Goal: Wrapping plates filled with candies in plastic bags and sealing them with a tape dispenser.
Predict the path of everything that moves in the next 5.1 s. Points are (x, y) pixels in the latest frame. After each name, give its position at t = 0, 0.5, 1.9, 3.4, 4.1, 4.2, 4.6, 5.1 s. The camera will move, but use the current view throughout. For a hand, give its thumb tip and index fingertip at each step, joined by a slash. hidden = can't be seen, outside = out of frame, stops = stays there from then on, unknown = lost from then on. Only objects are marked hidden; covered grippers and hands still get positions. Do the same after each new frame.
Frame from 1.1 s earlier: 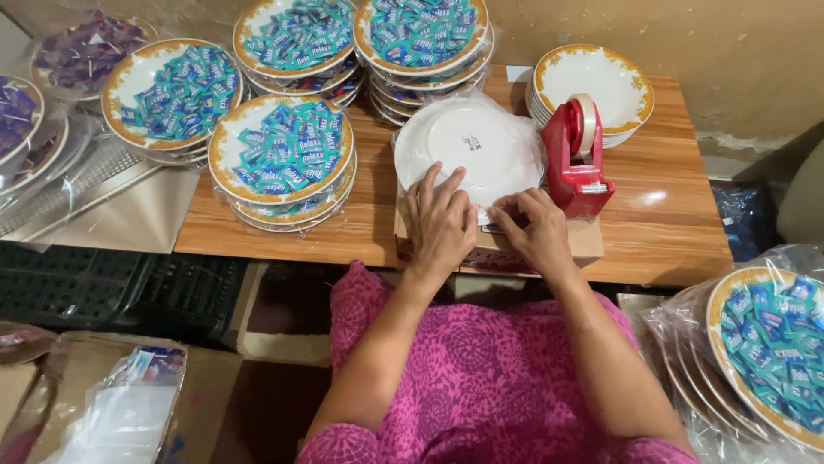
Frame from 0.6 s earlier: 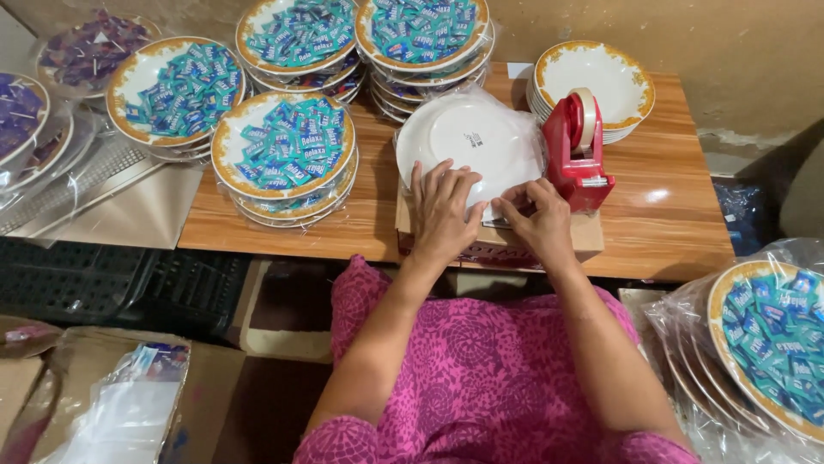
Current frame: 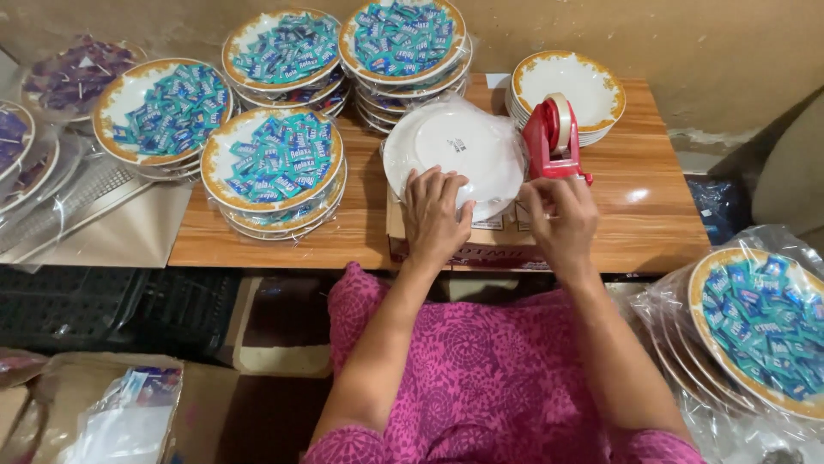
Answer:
right hand: (525, 186)/(529, 186) (581, 169)/(586, 170) (577, 186)/(581, 187) (574, 187)/(575, 193) (484, 210)/(487, 202) (484, 208)/(486, 199) (482, 203)/(489, 193) (479, 196)/(496, 184)

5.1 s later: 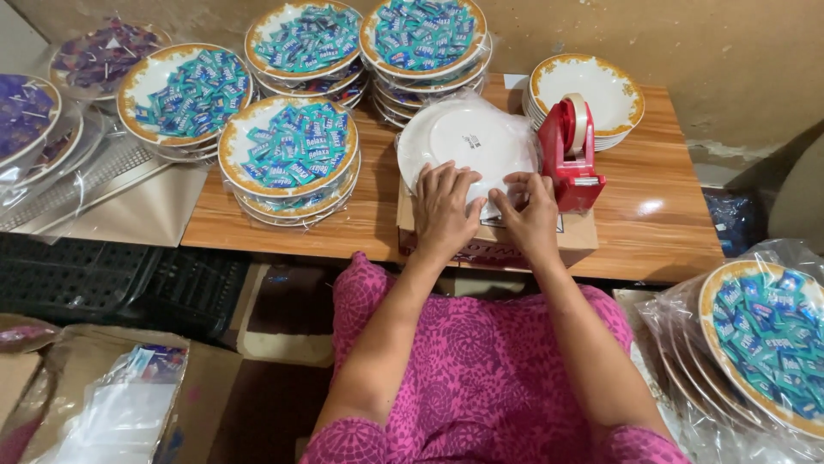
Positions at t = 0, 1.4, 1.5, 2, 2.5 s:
white plate wrapped in clear plastic: (466, 152) (462, 174) (461, 177) (458, 183) (441, 196)
left hand: (484, 201)/(479, 178) (489, 242)/(477, 197) (479, 254)/(475, 203) (429, 234)/(460, 199) (385, 225)/(420, 200)
right hand: (491, 194)/(509, 182) (519, 193)/(520, 171) (518, 193)/(518, 172) (515, 192)/(519, 172) (554, 189)/(535, 158)

